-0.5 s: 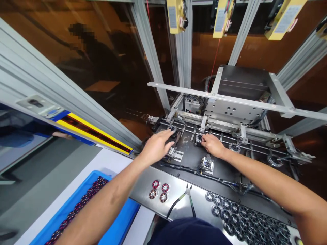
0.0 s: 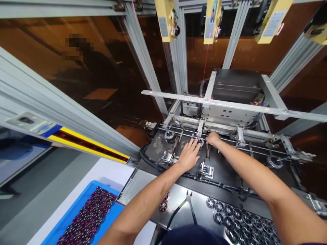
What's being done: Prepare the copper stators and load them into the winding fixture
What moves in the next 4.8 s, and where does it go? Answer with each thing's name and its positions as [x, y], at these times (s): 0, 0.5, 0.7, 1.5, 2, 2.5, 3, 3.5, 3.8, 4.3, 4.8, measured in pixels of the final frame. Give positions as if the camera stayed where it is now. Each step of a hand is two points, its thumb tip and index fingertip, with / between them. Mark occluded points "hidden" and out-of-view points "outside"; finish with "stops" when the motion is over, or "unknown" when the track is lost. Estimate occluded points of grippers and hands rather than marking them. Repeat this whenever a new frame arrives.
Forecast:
left hand: [198, 156]/[201, 144] [197, 157]/[201, 144] [194, 157]/[200, 144] [232, 164]/[235, 153] [232, 167]/[236, 154] [251, 167]/[255, 159] [260, 176]/[279, 168] [257, 175]/[277, 167] stops
right hand: [201, 137]/[204, 137] [198, 137]/[200, 137] [219, 146]/[221, 145] [233, 149]/[235, 149] [233, 145]/[234, 146] [270, 161]/[273, 163] [274, 161]/[276, 162] unknown

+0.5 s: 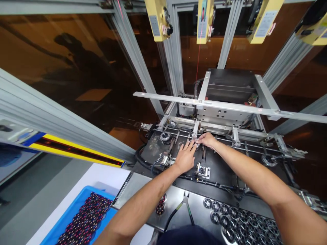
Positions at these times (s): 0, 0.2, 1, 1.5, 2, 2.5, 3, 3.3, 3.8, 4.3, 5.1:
left hand: [193, 158]/[197, 145] [190, 158]/[196, 145] [228, 164]/[231, 152] [228, 166]/[232, 153] [247, 166]/[250, 158] [256, 174]/[273, 165] [253, 173]/[272, 165] [254, 173]/[271, 164] [253, 173]/[270, 164] [253, 173]/[270, 164] [242, 214]/[255, 205]
right hand: [194, 137]/[196, 137] [215, 146]/[217, 145] [229, 148]/[231, 148] [229, 144]/[230, 144] [265, 159]/[268, 161] [269, 158]/[271, 159] unknown

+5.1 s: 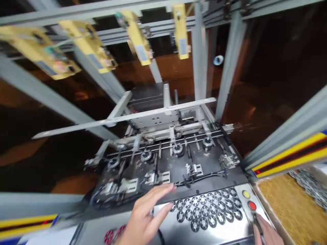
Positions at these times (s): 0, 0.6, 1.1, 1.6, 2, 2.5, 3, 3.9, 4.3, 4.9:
left hand: [168, 197]/[173, 184] outside outside outside unknown

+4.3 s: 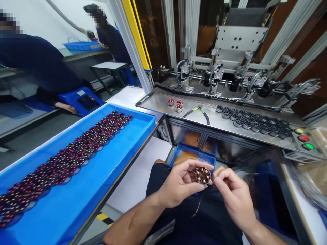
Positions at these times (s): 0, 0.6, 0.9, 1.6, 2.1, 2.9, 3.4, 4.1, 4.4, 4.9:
copper-wound stator: [203, 176] [206, 182] [206, 181] [204, 178] [206, 182] [208, 186] [213, 193] [216, 188] [219, 184] [219, 184]
left hand: [205, 190]/[206, 167] [212, 193]/[210, 173] [212, 192]/[210, 173] [212, 192]/[207, 170] [211, 195]/[211, 172] [212, 198]/[215, 176] [221, 213]/[219, 188] [227, 207]/[219, 180] [219, 206]/[221, 174] [211, 198]/[215, 191]
right hand: [216, 177]/[218, 186] [216, 181]/[216, 185] [216, 183]/[222, 176] [215, 187]/[216, 192] [220, 186]/[219, 191] [220, 199]/[218, 201] [222, 208]/[220, 204] [229, 191]/[227, 196] [233, 189]/[231, 192] [233, 184]/[231, 192]

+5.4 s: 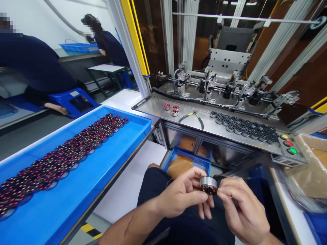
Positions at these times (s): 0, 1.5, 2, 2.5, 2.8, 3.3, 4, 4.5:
copper-wound stator: [208, 185] [207, 197] [197, 195] [191, 184] [200, 191] [203, 189] [208, 191] [202, 173]
left hand: [208, 198]/[206, 185] [198, 188]/[212, 204] [182, 178]/[203, 187] [183, 201]/[186, 171] [194, 179]/[211, 195] [192, 175]/[216, 199] [204, 196]/[210, 177] [204, 190]/[197, 172]

